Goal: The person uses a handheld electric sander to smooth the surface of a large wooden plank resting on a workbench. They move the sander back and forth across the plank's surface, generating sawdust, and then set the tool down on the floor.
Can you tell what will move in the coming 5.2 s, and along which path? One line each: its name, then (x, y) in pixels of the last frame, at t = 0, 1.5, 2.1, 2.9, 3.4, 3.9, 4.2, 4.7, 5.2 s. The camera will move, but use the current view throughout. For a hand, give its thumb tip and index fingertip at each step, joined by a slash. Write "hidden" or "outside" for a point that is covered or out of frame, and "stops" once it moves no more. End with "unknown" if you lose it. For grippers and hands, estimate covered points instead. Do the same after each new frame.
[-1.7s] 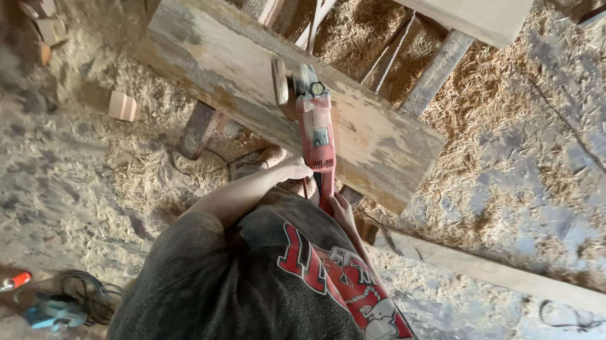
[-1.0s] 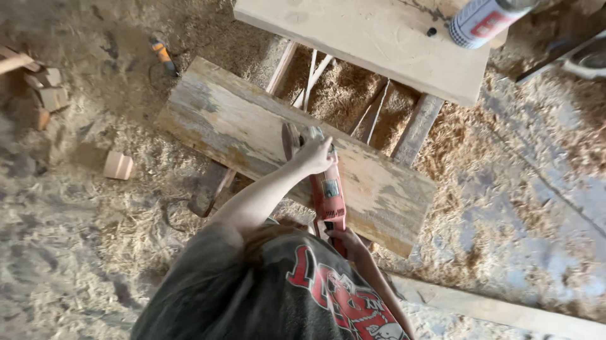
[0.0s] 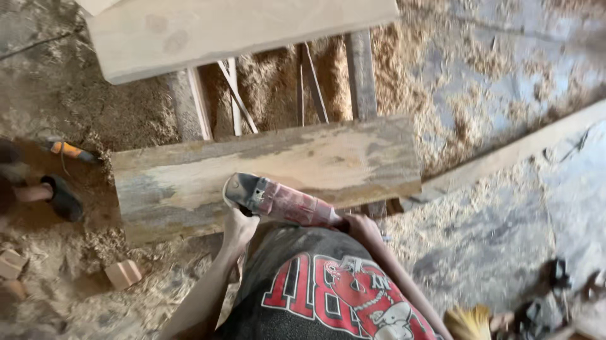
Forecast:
red electric disc sander: (284, 202) (340, 201) (349, 208) (347, 206) (345, 205) (312, 192) (295, 188) (296, 181) (294, 174)
left hand: (258, 206)/(247, 194) (318, 212)/(304, 178) (303, 195)/(343, 186) (329, 230)/(334, 237) (325, 214)/(339, 238) (274, 180)/(266, 174) (257, 172)/(265, 180) (260, 160)/(267, 161) (259, 151)/(264, 153)
right hand: (338, 228)/(342, 219) (368, 255)/(376, 253) (372, 261)/(380, 258) (372, 259)/(380, 257) (371, 258)/(378, 254) (335, 241)/(342, 236) (330, 235)/(333, 229) (331, 233)/(330, 224) (324, 231)/(327, 226)

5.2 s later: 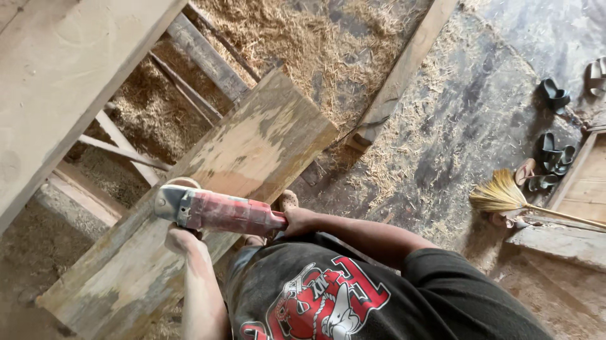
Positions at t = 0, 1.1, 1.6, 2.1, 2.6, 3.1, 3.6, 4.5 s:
red electric disc sander: (220, 212) (253, 184) (263, 182) (320, 149) (305, 155) (286, 172) (252, 203) (321, 133)
left hand: (175, 219)/(183, 214) (206, 192)/(215, 189) (209, 186)/(221, 188) (273, 133)/(279, 134) (264, 151)/(268, 155) (240, 174)/(247, 172) (215, 218)/(225, 216) (280, 131)/(286, 133)
right hand: (280, 239)/(285, 227) (307, 220)/(318, 219) (316, 220)/(322, 218) (342, 211)/(347, 211) (345, 212)/(347, 210) (338, 217)/(338, 212) (309, 227)/(318, 220) (367, 183)/(377, 188)

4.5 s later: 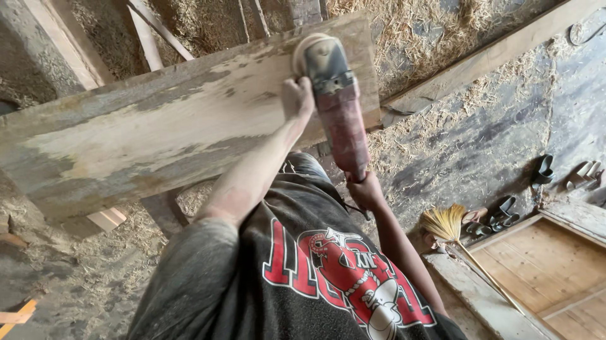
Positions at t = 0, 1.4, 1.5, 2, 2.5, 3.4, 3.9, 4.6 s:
red electric disc sander: (339, 107) (253, 112) (237, 111) (178, 133) (265, 121) (317, 110) (262, 114) (164, 130)
left hand: (303, 77)/(306, 82) (198, 79)/(207, 81) (183, 85)/(195, 89) (125, 129)/(129, 135) (219, 99)/(227, 103) (275, 67)/(281, 67) (208, 84)/(221, 90) (111, 127)/(115, 133)
right hand: (348, 179)/(353, 188) (279, 186)/(281, 187) (270, 186)/(277, 186) (242, 189)/(245, 178) (298, 196)/(302, 188) (324, 193)/(324, 192) (290, 196)/(292, 196) (233, 199)/(241, 188)

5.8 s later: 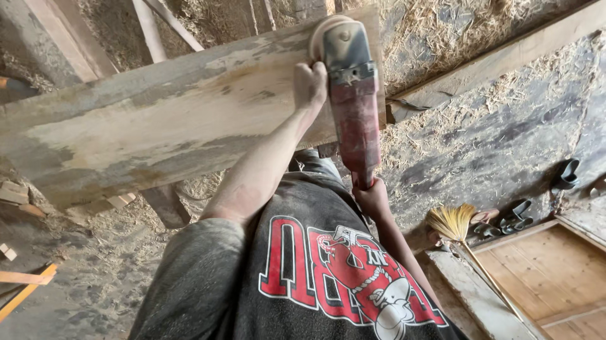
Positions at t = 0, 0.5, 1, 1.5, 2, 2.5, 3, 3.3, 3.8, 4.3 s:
red electric disc sander: (355, 104) (304, 100) (329, 100) (394, 87) (320, 108) (397, 93) (342, 99) (384, 93) (359, 97) (390, 89)
left hand: (318, 62)/(321, 73) (257, 66)/(264, 70) (282, 77)/(291, 82) (364, 44)/(363, 59) (277, 92)/(282, 97) (366, 48)/(367, 54) (302, 69)/(308, 77) (354, 53)/(355, 59) (324, 62)/(329, 75) (358, 43)/(355, 49)
right hand: (355, 185)/(358, 189) (335, 181)/(338, 176) (357, 178)/(358, 173) (386, 171)/(390, 178) (363, 179)/(362, 171) (388, 176)/(391, 181) (367, 179)/(367, 176) (382, 179)/(385, 180) (373, 182)/(373, 180) (381, 179)/(381, 179)

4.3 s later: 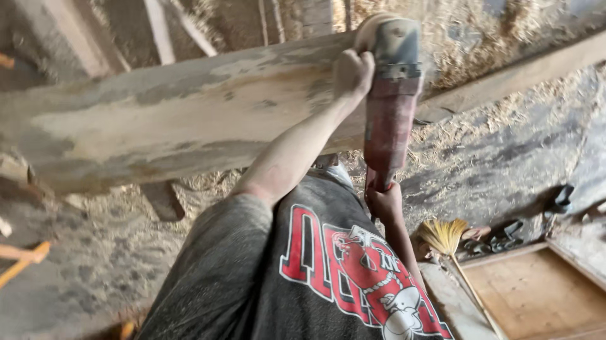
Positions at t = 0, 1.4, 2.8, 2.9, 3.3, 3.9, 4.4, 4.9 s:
red electric disc sander: (391, 102) (257, 120) (376, 99) (367, 98) (329, 104) (285, 118) (375, 113) (428, 103)
left hand: (364, 50)/(362, 57) (208, 111)/(211, 114) (341, 56)/(343, 59) (331, 59)/(335, 64) (286, 72)/(294, 81) (239, 101)/(242, 107) (339, 79)/(346, 85) (401, 61)/(400, 61)
right hand: (370, 191)/(371, 191) (304, 189)/(308, 179) (367, 187)/(367, 187) (363, 188)/(363, 189) (344, 188)/(346, 188) (325, 194)/(329, 182) (378, 196)/(381, 192) (408, 189)/(409, 190)

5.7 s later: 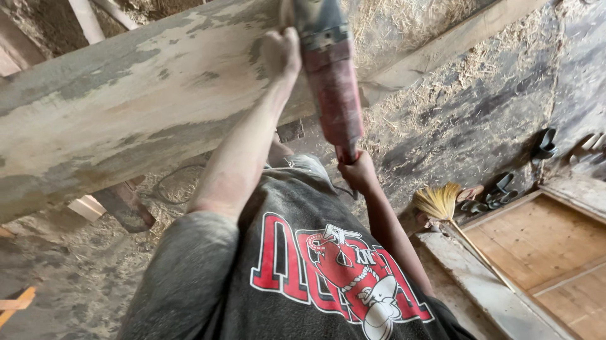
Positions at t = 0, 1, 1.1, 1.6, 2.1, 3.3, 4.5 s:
red electric disc sander: (329, 71) (350, 35) (345, 49) (287, 117) (312, 110) (335, 99) (226, 120)
left hand: (289, 28)/(292, 44) outside outside/(306, 9) (242, 98)/(246, 100) (269, 86)/(279, 88) (293, 67)/(300, 74) (172, 110)/(181, 115)
right hand: (342, 166)/(343, 165) (356, 137)/(358, 139) (353, 147)/(356, 150) (327, 187)/(325, 176) (339, 187)/(343, 186) (349, 180)/(352, 180) (285, 188)/(291, 180)

